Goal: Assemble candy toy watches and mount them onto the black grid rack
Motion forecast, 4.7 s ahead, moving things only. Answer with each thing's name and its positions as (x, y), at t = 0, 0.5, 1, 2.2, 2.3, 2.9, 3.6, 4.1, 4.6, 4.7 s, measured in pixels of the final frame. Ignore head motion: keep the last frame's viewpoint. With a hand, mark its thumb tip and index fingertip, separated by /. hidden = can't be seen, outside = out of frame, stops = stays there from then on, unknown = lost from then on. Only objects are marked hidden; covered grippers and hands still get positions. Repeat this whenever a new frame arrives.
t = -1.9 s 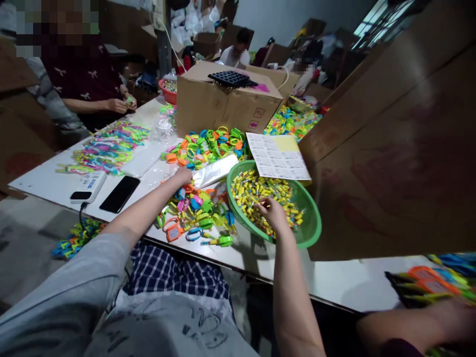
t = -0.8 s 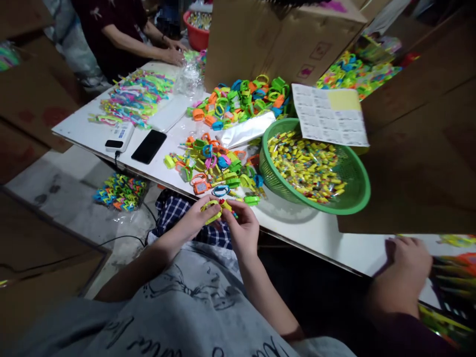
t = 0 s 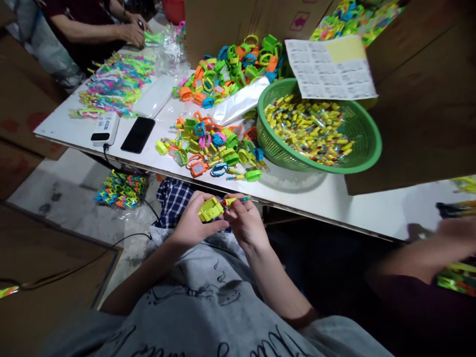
yellow toy watch: (210, 209) (203, 208) (202, 201) (212, 181) (212, 179) (212, 177) (217, 186) (225, 189) (239, 183) (246, 182)
candy tube with yellow cap: (235, 200) (231, 203) (228, 195) (238, 167) (239, 167) (240, 169) (253, 174) (265, 182) (287, 177) (298, 176)
left hand: (227, 219)/(217, 203) (218, 211)/(209, 197) (214, 203)/(210, 188) (230, 184)/(222, 168) (230, 183)/(222, 166) (229, 182)/(223, 166) (229, 188)/(228, 170) (240, 191)/(237, 175) (252, 189)/(255, 169) (252, 190)/(263, 167)
right hand: (234, 200)/(230, 198) (231, 204)/(225, 201) (222, 196)/(218, 194) (237, 161)/(229, 171) (239, 160)/(231, 168) (239, 164)/(231, 169) (245, 169)/(242, 174) (252, 173)/(249, 181) (274, 170)/(263, 177) (279, 168)/(268, 175)

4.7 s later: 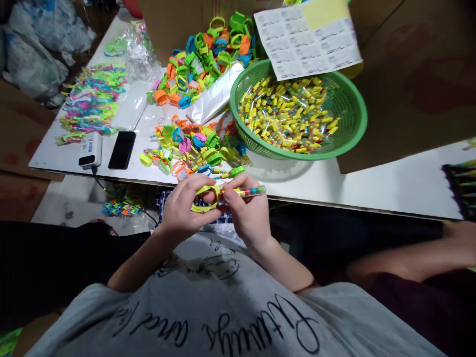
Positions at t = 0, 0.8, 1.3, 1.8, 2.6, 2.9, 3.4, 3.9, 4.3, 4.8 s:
yellow toy watch: (206, 198) (216, 195) (197, 191) (189, 192) (184, 205) (190, 206) (190, 201) (186, 211) stops
candy tube with yellow cap: (245, 191) (248, 186) (224, 179) (210, 181) (219, 191) (224, 199) (219, 200) (217, 208) (216, 208) (207, 209)
left hand: (216, 202)/(217, 184) (225, 194)/(225, 178) (212, 197)/(204, 177) (203, 196)/(195, 179) (194, 197)/(190, 187) (198, 197)/(197, 190) (206, 207)/(201, 186) (204, 213)/(196, 199) (202, 213)/(195, 198) (201, 217)/(193, 206)
right hand: (223, 188)/(224, 190) (231, 179)/(238, 190) (208, 174)/(212, 177) (200, 176)/(203, 184) (195, 190)/(207, 187) (199, 197)/(212, 195) (203, 209)/(214, 199) (199, 220)/(219, 207) (198, 218)/(215, 205) (194, 216)/(198, 205)

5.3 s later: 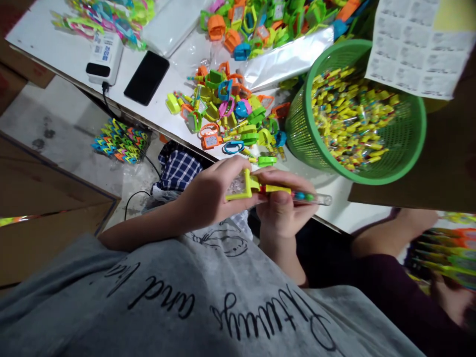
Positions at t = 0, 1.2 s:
yellow toy watch: (241, 185) (237, 194)
candy tube with yellow cap: (296, 195) (290, 208)
left hand: (261, 195)/(253, 179) (248, 201)/(251, 193)
right hand: (278, 193)/(259, 177) (265, 200)/(250, 200)

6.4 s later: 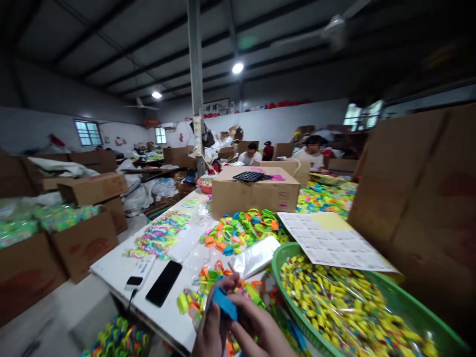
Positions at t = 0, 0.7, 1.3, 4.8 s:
left hand: (212, 299)/(232, 290) (213, 284)/(216, 291) (241, 300)/(230, 288) unknown
right hand: (231, 323)/(220, 300) (254, 265)/(252, 279) (240, 260)/(246, 273) unknown

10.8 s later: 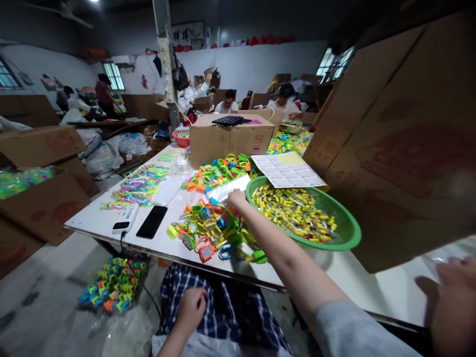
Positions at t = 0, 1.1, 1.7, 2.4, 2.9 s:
yellow toy watch: hidden (227, 260) (232, 263) (236, 267) (235, 270)
candy tube with yellow cap: hidden (246, 241) (243, 248) (246, 256) (243, 256)
left hand: (201, 296)/(208, 299) (227, 236)/(228, 243) (231, 236)/(230, 244) (236, 238)/(238, 251) (235, 239)/(236, 252)
right hand: (227, 199)/(229, 195) (244, 220)/(242, 237) (236, 230)/(239, 243) (248, 236)/(244, 252) (246, 235)/(243, 251)

